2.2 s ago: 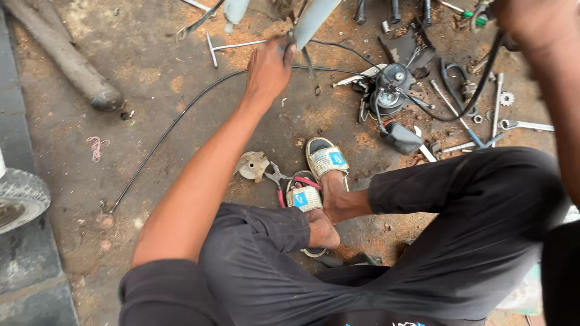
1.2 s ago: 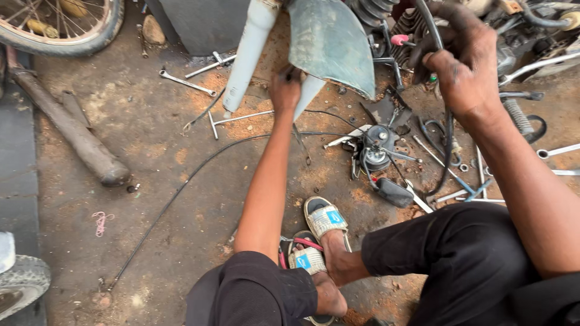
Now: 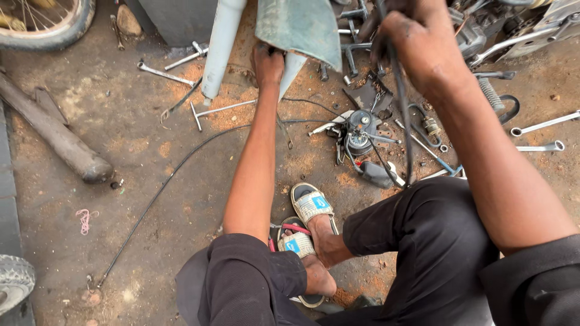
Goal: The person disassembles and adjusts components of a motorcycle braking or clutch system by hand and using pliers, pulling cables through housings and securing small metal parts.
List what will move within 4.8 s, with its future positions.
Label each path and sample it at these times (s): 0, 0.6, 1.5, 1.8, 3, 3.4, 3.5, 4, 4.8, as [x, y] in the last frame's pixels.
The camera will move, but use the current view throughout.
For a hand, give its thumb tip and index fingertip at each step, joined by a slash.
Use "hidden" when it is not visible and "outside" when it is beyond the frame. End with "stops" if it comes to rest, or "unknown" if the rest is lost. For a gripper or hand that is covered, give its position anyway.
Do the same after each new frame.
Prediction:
black clutch cable: [401, 100] [450, 104] [217, 211] [256, 188] [335, 276] [276, 263] [269, 261] [259, 265] [178, 260]
clutch lever assembly with side mirror: [370, 170] [370, 170] [370, 170] [344, 168] [266, 159] [270, 157] [276, 156] [289, 165] [286, 174]
left hand: [279, 52]/[275, 46] [285, 36]/[276, 30] [288, 160]/[288, 134] [301, 208]/[302, 195] [273, 149]/[272, 157] [270, 158]/[265, 158] [273, 161]/[267, 159] [266, 165]/[264, 154] [167, 145]/[169, 141]
right hand: [386, 23]/[371, 13] [500, 23]/outside [271, 206]/[269, 190] [290, 184]/[285, 171] [271, 198]/[270, 186] [296, 165]/[300, 160] [310, 154]/[312, 147] [297, 173]/[293, 159] [298, 190]/[291, 184]

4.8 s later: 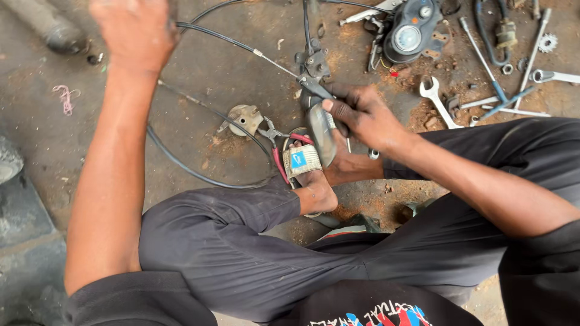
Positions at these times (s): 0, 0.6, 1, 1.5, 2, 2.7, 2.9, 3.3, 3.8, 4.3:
black clutch cable: [177, 163] [226, 41] [224, 42] [222, 41] [228, 51] [238, 55] [229, 54] [222, 57] [239, 47] [230, 51]
clutch lever assembly with side mirror: [315, 83] [308, 105] [318, 90] [299, 81] [305, 88] [314, 124] [319, 119] [313, 113] [317, 98] [325, 108]
left hand: [156, 15]/[159, 9] [191, 100]/[168, 32] [297, 113]/[262, 70] [282, 89]/[289, 76] [291, 103]/[293, 66] [303, 137]/[320, 95] [309, 141]/[314, 93] [314, 139]/[309, 88] [294, 110]/[298, 87] [313, 120]/[322, 80]
right hand: [326, 106]/[316, 97] [330, 132]/[320, 108] [347, 118]/[337, 118] [351, 124]/[341, 103] [363, 115]/[350, 87] [358, 133]/[359, 118] [356, 131]/[359, 111] [354, 130]/[359, 109] [365, 118]/[384, 117] [358, 121]/[368, 147]

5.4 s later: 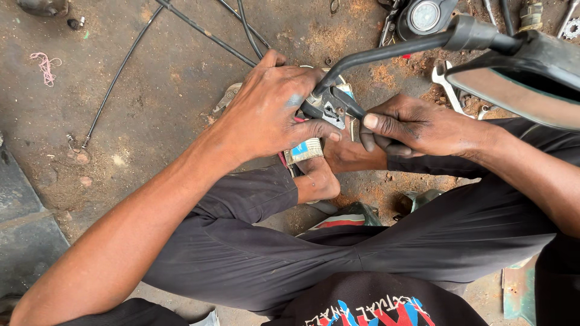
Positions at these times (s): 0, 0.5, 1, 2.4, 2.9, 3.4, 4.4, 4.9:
black clutch cable: [208, 34] [205, 38] [178, 44] [175, 46] [156, 55] [156, 62] [182, 42] [191, 48]
clutch lever assembly with side mirror: [331, 95] [338, 116] [335, 96] [331, 110] [331, 102] [331, 101] [337, 95] [339, 109]
left hand: [332, 146]/[323, 82] [333, 155]/[349, 101] [329, 124]/[343, 65] [310, 126]/[338, 78] [326, 128]/[326, 78] [331, 122]/[318, 102] [319, 126]/[314, 62] [319, 142]/[323, 81]
right hand: [365, 122]/[379, 153] [377, 122]/[369, 118] [370, 122]/[373, 154] [363, 134]/[371, 141] [363, 125]/[366, 138] [367, 127]/[368, 122] [366, 122]/[366, 121] [382, 126]/[373, 106]

